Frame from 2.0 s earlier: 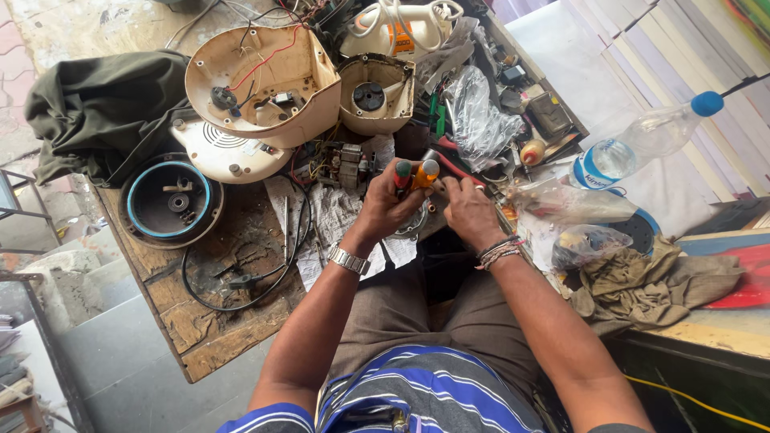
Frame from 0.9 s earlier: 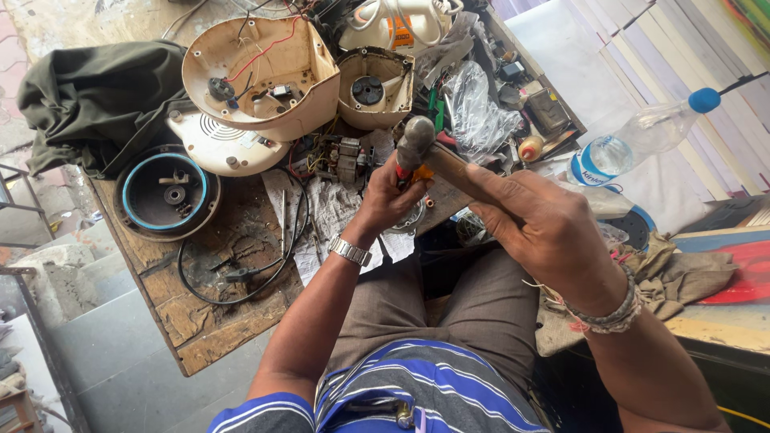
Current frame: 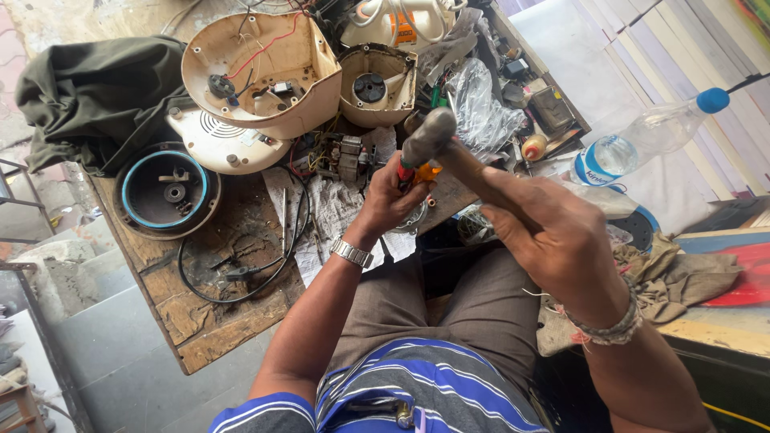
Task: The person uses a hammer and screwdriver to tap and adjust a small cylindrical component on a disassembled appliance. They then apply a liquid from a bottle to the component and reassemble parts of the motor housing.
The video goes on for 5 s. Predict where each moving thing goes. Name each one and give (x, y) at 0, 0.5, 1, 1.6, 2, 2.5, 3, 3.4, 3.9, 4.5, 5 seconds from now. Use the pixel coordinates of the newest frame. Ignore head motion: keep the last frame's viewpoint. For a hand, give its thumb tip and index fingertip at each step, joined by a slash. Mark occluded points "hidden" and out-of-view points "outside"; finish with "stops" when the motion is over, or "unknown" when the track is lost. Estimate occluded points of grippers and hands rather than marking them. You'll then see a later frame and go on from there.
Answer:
ball-peen hammer with wooden handle: (463, 167) (481, 177) (451, 171) (476, 165) (509, 175) (527, 171) (486, 200) (475, 202) (451, 189) (431, 170) (431, 170)
red screwdriver with green cap: (405, 173) (407, 176) (405, 175) (404, 170) (406, 172) (402, 169) (381, 175) (400, 166) (414, 163) (380, 144) (349, 172)
orange-handled screwdriver: (426, 173) (428, 178) (426, 175) (426, 171) (428, 173) (426, 166) (415, 176) (420, 173) (428, 172) (466, 166) (453, 169)
left hand: (430, 186)/(425, 163) (434, 193)/(429, 171) (434, 188)/(429, 163) (432, 187)/(422, 167) (434, 188)/(426, 167) (431, 184)/(432, 159) (423, 192)/(423, 164) (420, 188)/(432, 164) (422, 188)/(437, 165) (390, 157)/(409, 130) (375, 177)/(383, 166)
right hand: (486, 214)/(491, 173) (499, 216)/(507, 179) (474, 221)/(475, 176) (491, 212)/(503, 172) (520, 219)/(539, 186) (536, 218)/(555, 186) (485, 221)/(497, 203) (474, 221)/(483, 206) (448, 201)/(464, 170) (447, 179)/(496, 127) (440, 181)/(483, 128)

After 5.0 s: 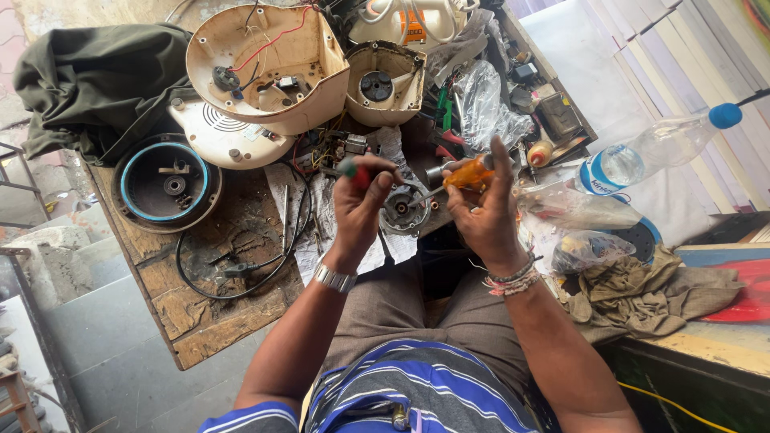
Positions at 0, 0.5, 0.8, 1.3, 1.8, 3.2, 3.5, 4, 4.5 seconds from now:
ball-peen hammer with wooden handle: (445, 180) (445, 180) (445, 180) hidden hidden (465, 205) (458, 190) (542, 164) (511, 177)
red screwdriver with green cap: (359, 176) (386, 200) (388, 179) (401, 162) (412, 160) (427, 168) (418, 160) (418, 158) (425, 161)
orange-handled screwdriver: (464, 177) (454, 176) (449, 180) (439, 170) (439, 158) (439, 162) (429, 155) (430, 155) (438, 157)
left hand: (385, 181)/(393, 170) (387, 211)/(369, 205) (393, 190)/(377, 181) (415, 175)/(421, 151) (424, 175)/(423, 144) (441, 176)/(436, 148) (433, 168)/(430, 145) (437, 168)/(431, 146) (441, 170)/(435, 147)
right hand: (450, 188)/(498, 137) (442, 192)/(479, 146) (438, 192)/(470, 150) (433, 182)/(455, 142) (438, 174)/(446, 130) (469, 194)/(487, 165) (465, 223)/(472, 189) (527, 202)/(549, 155) (512, 204)/(537, 158)

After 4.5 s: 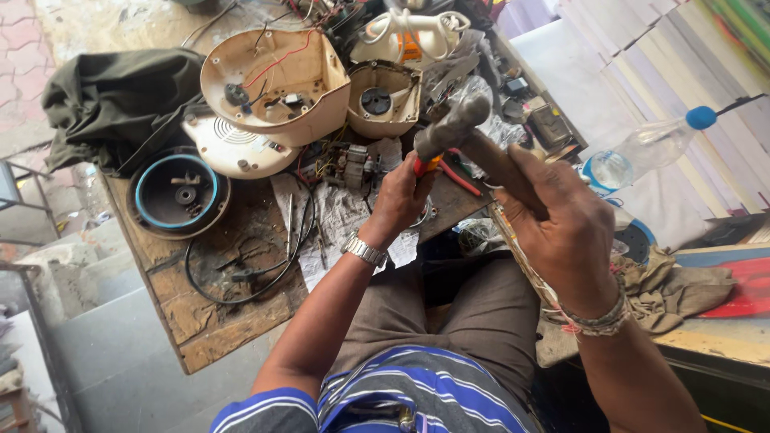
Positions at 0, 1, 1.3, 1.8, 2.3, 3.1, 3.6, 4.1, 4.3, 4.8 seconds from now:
ball-peen hammer with wooden handle: (488, 156) (513, 132) (469, 159) (539, 133) (495, 148) (502, 153) (496, 158) (452, 179) (446, 184) (447, 183)
red screwdriver with green cap: (420, 166) (418, 165) (420, 171) (422, 167) (419, 169) (415, 170) (418, 175) (420, 177) (418, 179) (423, 190)
orange-handled screwdriver: (432, 162) (430, 158) (436, 164) (435, 162) (433, 163) (429, 163) (433, 169) (434, 167) (432, 171) (449, 175)
left hand: (435, 174)/(429, 153) (433, 175)/(425, 150) (434, 179)/(432, 156) (435, 179)/(429, 152) (432, 179)/(427, 152) (429, 180)/(425, 155) (431, 184)/(426, 158) (434, 185)/(428, 160) (431, 186)/(428, 160) (433, 196)/(436, 163)
right hand: (498, 193)/(516, 148) (512, 187)/(535, 133) (488, 205)/(489, 155) (539, 196)/(568, 148) (505, 199)/(516, 143) (506, 196)/(521, 151) (497, 194)/(508, 166) (454, 197)/(464, 182) (448, 201)/(453, 180) (434, 200)/(443, 153)

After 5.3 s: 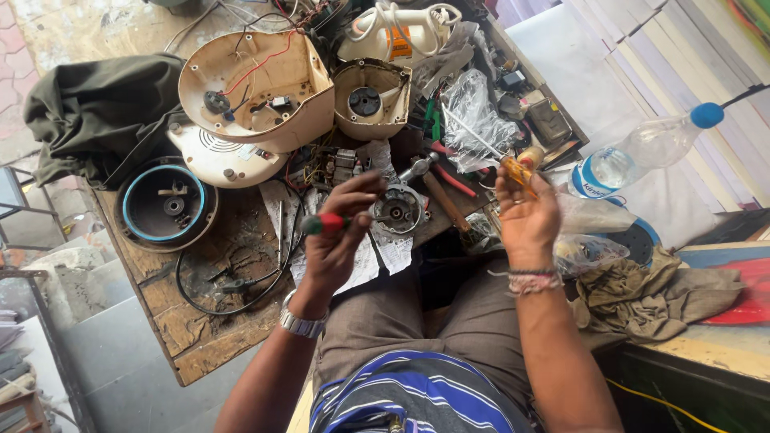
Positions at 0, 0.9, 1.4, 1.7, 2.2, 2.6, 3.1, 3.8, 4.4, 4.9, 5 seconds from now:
ball-peen hammer with wooden handle: (438, 191) (438, 191) (429, 191) (432, 197) (432, 186) (456, 133) (445, 183) (397, 238) (460, 198) stops
red screwdriver with green cap: (331, 224) (390, 190) (374, 189) (392, 177) (405, 177) (411, 174) (415, 176) (412, 178) (400, 163) (399, 168) (397, 169)
orange-handled screwdriver: (514, 170) (447, 175) (433, 178) stops
left hand: (366, 222)/(372, 204) (414, 192)/(424, 178) (396, 190)/(405, 178) (414, 183)/(419, 178) (420, 185)/(426, 172) (426, 180)/(433, 169) (431, 180)/(426, 187) (431, 183)/(433, 184) (411, 175)/(425, 165) (416, 176)/(418, 175) (415, 177)/(417, 176)
right hand: (538, 177)/(522, 165) (445, 219)/(458, 185) (449, 208)/(455, 181) (452, 223)/(457, 200) (434, 202)/(442, 191) (472, 171)/(484, 146) (522, 208)/(547, 150) (489, 225)/(491, 179) (523, 220)/(542, 170) (521, 225)/(539, 177) (520, 225)/(539, 176)

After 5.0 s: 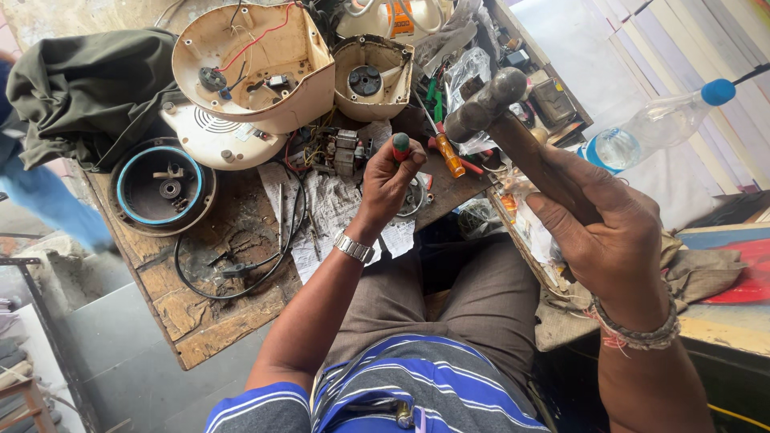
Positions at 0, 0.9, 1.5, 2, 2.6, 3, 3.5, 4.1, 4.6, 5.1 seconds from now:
ball-peen hammer with wooden handle: (517, 142) (465, 159) (449, 169) (505, 161) (554, 162) (509, 163) (504, 165) (466, 185) (444, 185) (440, 170)
red screwdriver with green cap: (401, 149) (399, 156) (397, 162) (398, 155) (413, 162) (411, 159) (398, 155) (394, 168) (371, 177) (369, 179)
left hand: (420, 157)/(421, 156) (417, 158)/(420, 163) (417, 159)/(420, 155) (415, 156)/(415, 163) (430, 164)/(421, 171) (430, 160)/(419, 167) (417, 154)/(414, 162) (412, 168)/(411, 179) (393, 173)/(394, 183) (390, 174)/(390, 186)
right hand: (531, 201)/(552, 152) (481, 211)/(489, 157) (477, 208)/(476, 156) (514, 212)/(533, 159) (535, 217)/(560, 176) (508, 216)/(531, 170) (509, 204)/(527, 163) (465, 212)/(478, 191) (440, 210)/(455, 190) (445, 201)/(449, 176)

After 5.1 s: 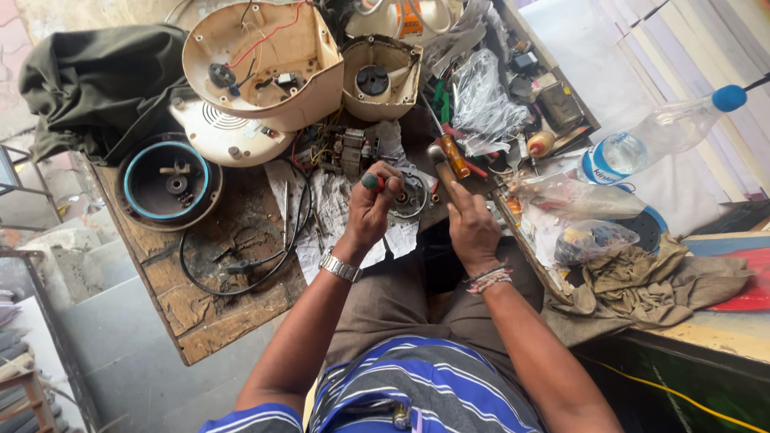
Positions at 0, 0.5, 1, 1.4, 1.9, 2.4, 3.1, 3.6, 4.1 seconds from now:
ball-peen hammer with wooden handle: (448, 177) (428, 166) (428, 166) (428, 166) (433, 178) (499, 171) (526, 170) (508, 150) (498, 169)
red screwdriver with green cap: (375, 184) (369, 183) (338, 179) (334, 183) (399, 169) (401, 174) (416, 166) (415, 158) (411, 160)
left hand: (397, 180)/(396, 192) (390, 183)/(391, 194) (358, 176)/(372, 180) (355, 180)/(367, 186) (421, 172)/(417, 179) (427, 173)/(416, 189) (434, 170)/(429, 177) (428, 165)/(426, 171) (429, 167)/(424, 176)
right hand: (450, 206)/(456, 182) (416, 223)/(430, 177) (392, 228)/(413, 173) (392, 230)/(411, 173) (442, 208)/(438, 174) (494, 204)/(510, 168) (544, 217)/(562, 151) (522, 208)/(524, 138) (508, 218)/(506, 156)

